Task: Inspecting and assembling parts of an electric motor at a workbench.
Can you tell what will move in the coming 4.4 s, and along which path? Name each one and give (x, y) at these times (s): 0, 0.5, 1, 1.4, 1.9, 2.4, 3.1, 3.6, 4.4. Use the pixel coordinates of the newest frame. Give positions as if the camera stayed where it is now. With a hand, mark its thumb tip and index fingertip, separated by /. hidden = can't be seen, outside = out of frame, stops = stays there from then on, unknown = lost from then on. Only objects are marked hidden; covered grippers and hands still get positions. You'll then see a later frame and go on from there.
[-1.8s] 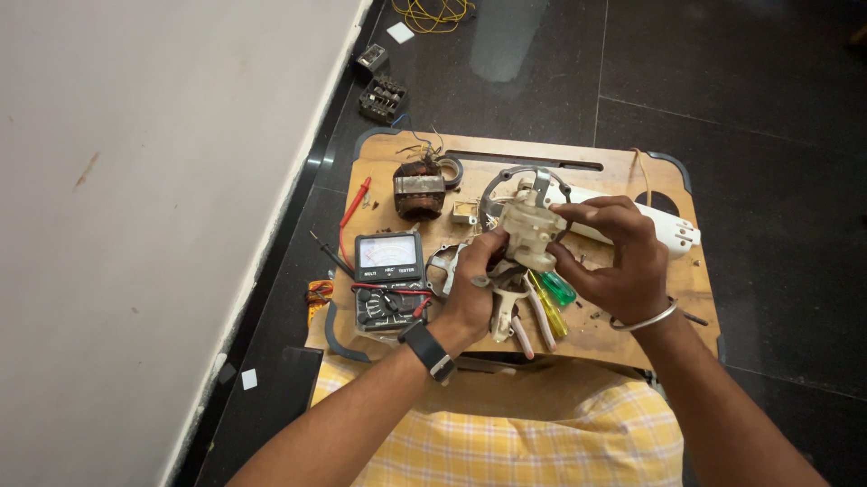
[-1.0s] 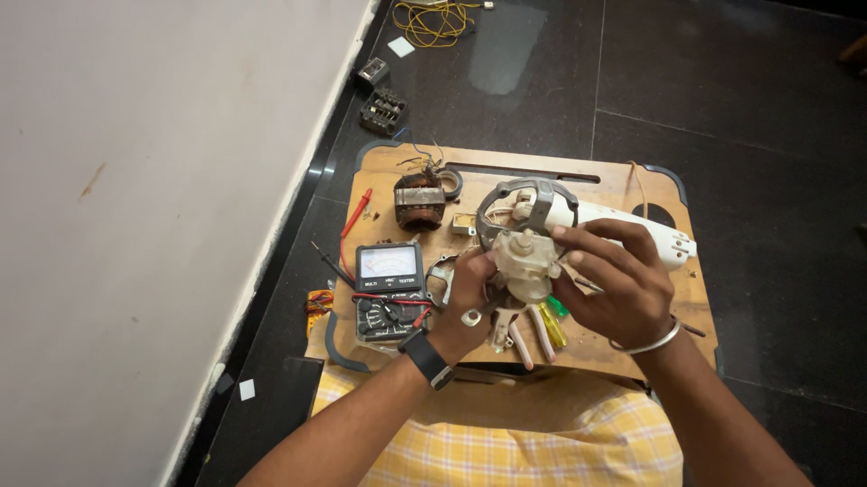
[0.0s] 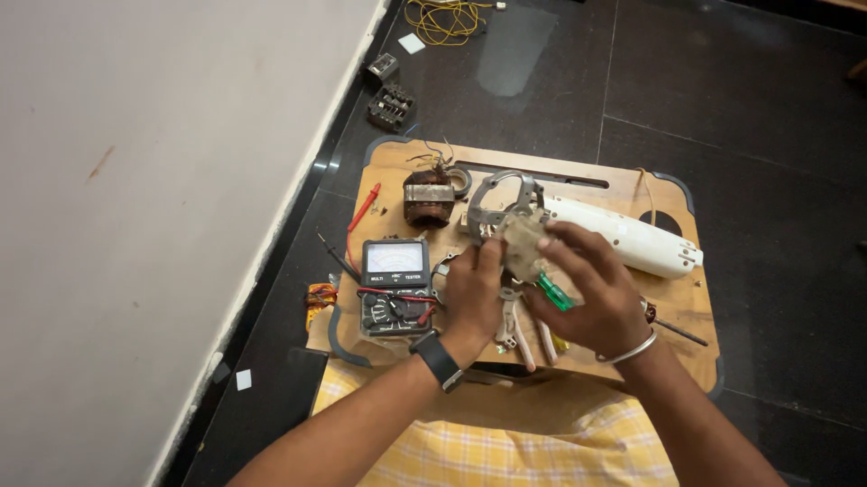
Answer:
cream plastic gearbox: (523, 246) (540, 237) (540, 243) (570, 237) (609, 221) (609, 220) (568, 243) (544, 238) (549, 241)
metal motor bracket with white plastic neck: (505, 211) (511, 217) (513, 218) (520, 221) (525, 222) (523, 221) (522, 225) (509, 225) (516, 220)
left hand: (491, 239)/(510, 258) (499, 251)/(516, 263) (499, 250)/(517, 262) (515, 266)/(512, 253) (516, 275)/(504, 249) (523, 280)/(501, 248) (517, 246)/(536, 268) (518, 251)/(534, 260) (523, 260)/(533, 263)
right hand: (519, 285)/(536, 242) (540, 273)/(568, 222) (537, 273)/(565, 229) (562, 264)/(600, 223) (600, 249)/(649, 207) (601, 250)/(649, 207) (584, 255)/(579, 221) (550, 277)/(555, 215) (567, 275)/(575, 226)

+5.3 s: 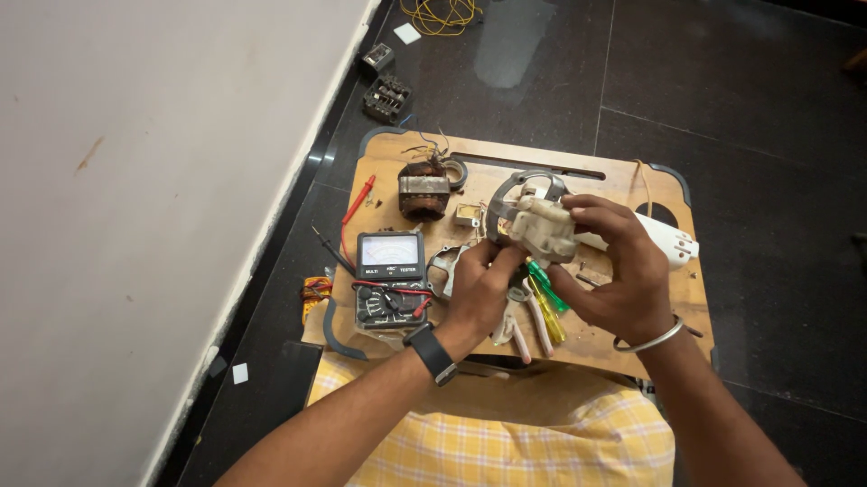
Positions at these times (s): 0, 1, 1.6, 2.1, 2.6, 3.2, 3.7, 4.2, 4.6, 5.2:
cream plastic gearbox: (545, 230) (633, 194) (606, 212) (584, 219) (561, 228) (555, 228) (561, 220) (571, 230) (572, 231) (568, 240)
metal motor bracket with white plastic neck: (512, 208) (520, 209) (524, 210) (516, 207) (516, 211) (514, 209) (521, 207) (554, 226) (572, 243) (563, 236)
left hand: (516, 249)/(528, 255) (504, 253)/(512, 261) (523, 255)/(524, 243) (519, 252)/(513, 246) (522, 256)/(513, 242) (524, 255)/(515, 236) (529, 247)/(528, 242) (555, 281)/(530, 232) (565, 303)/(544, 241) (566, 296)/(537, 237)
right hand: (544, 265)/(575, 211) (633, 218)/(672, 170) (633, 201)/(601, 202) (623, 196)/(581, 217) (597, 210)/(557, 226) (598, 211)/(554, 233) (599, 212)/(550, 239) (597, 224)/(556, 218) (605, 223)/(564, 218) (582, 229)/(550, 228)

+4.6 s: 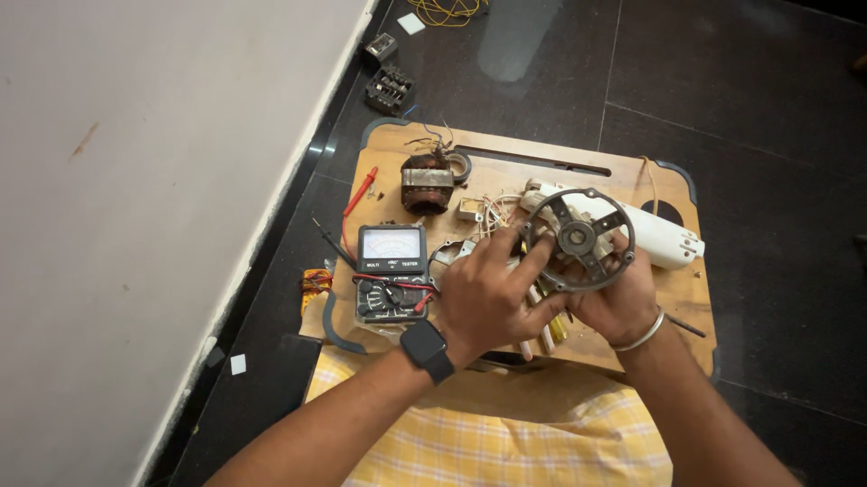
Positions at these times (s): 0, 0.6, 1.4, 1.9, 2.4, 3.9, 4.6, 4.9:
cream plastic gearbox: (576, 227) (571, 237) (575, 239) (574, 240) (574, 242) (576, 248) stops
right hand: (609, 220)/(567, 214) (585, 226)/(554, 224) (598, 220)/(564, 216) (599, 225)/(560, 221) stops

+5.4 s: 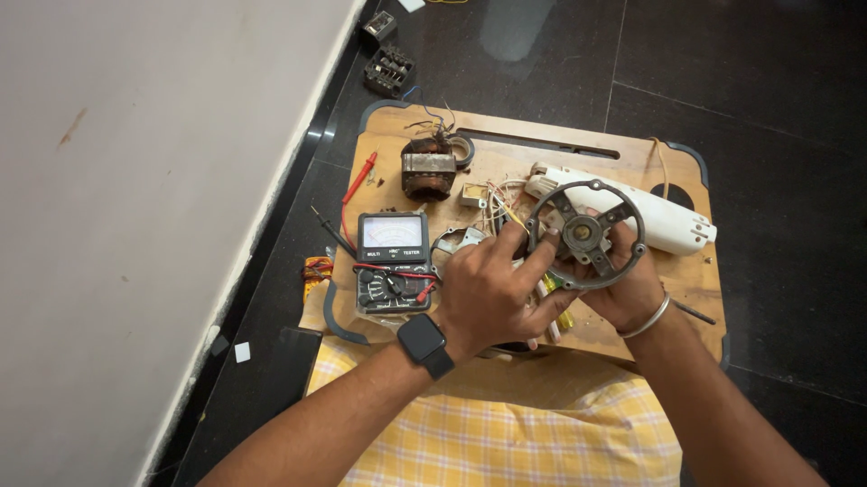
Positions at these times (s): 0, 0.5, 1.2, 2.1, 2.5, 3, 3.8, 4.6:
cream plastic gearbox: (584, 239) (585, 237) (584, 237) (582, 236) (583, 236) (583, 235) (621, 193) (584, 246)
metal motor bracket with white plastic neck: (583, 234) (584, 232) (582, 230) (581, 229) (581, 229) (582, 229) (492, 133) (427, 106)
left hand: (578, 295)/(550, 238) (580, 292)/(552, 235) (580, 291)/(549, 232) (578, 289)/(549, 233) (574, 288)/(550, 231) (576, 288)/(550, 228) (474, 172)/(493, 189) (385, 125)/(451, 135)
right hand: (602, 208)/(564, 216) (606, 213)/(571, 215) (605, 208)/(566, 212) (604, 209)/(566, 213) (602, 210)/(566, 212) (603, 210)/(564, 214) (658, 190)/(617, 175) (572, 246)/(574, 236)

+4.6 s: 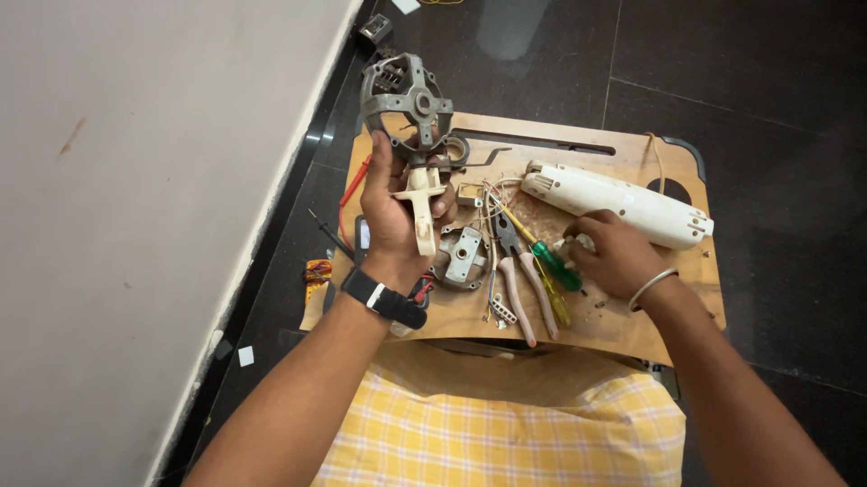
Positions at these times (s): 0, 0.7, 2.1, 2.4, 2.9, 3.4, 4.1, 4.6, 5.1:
metal motor bracket with white plastic neck: (409, 115) (416, 112) (430, 108) (430, 108) (433, 111) (436, 112) (441, 115) (446, 116) (497, 151)
round metal motor end cover: (461, 257) (461, 257) (461, 255) (500, 251) (575, 244) (585, 236) (588, 232) (589, 231) (607, 218)
left hand: (369, 136)/(435, 141) (379, 138)/(443, 139) (381, 135)/(454, 136) (383, 134)/(456, 135) (381, 135)/(455, 136) (385, 136)/(457, 140) (390, 138)/(460, 145) (395, 140)/(466, 148) (509, 197)/(483, 180)
right hand: (568, 245)/(570, 235) (567, 248)/(573, 237) (453, 285)/(465, 227) (494, 287)/(504, 234) (626, 232)/(570, 210) (636, 227)/(581, 208) (642, 225)/(581, 202) (642, 227)/(592, 203) (661, 216)/(601, 185)

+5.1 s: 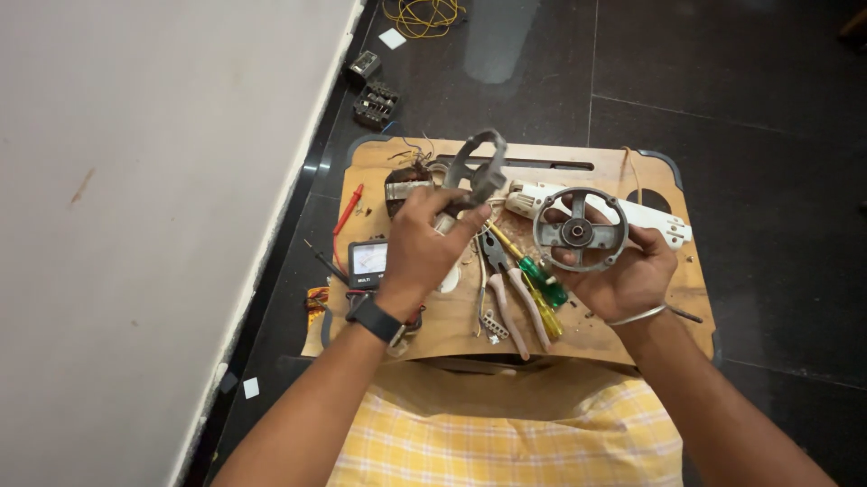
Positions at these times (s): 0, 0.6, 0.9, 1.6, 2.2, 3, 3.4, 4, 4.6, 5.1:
cream plastic gearbox: hidden hidden hidden hidden hidden (560, 268) (573, 259) (563, 268) (572, 227) (579, 227)
metal motor bracket with white plastic neck: (475, 172) (473, 197) (490, 219) (510, 269) (511, 277) stops
round metal motor end cover: (578, 230) (580, 230) (580, 229) (581, 229) (559, 237) (488, 246) (487, 244) (482, 238) (483, 233) (481, 227)
left hand: (489, 215)/(464, 199) (469, 240)/(455, 208) (463, 254)/(470, 231) (474, 295)/(485, 282) (518, 241)/(502, 214) (438, 187)/(509, 190) (448, 216)/(504, 186) (442, 208)/(500, 189) (441, 203)/(491, 185) (438, 192)/(479, 200)
right hand: (635, 225)/(577, 199) (634, 226)/(577, 197) (636, 226)/(575, 197) (634, 223)/(575, 198) (602, 238)/(567, 200) (561, 303)/(558, 241) (556, 281)/(578, 243) (563, 301)/(560, 240) (572, 244)/(578, 212) (613, 242)/(572, 192)

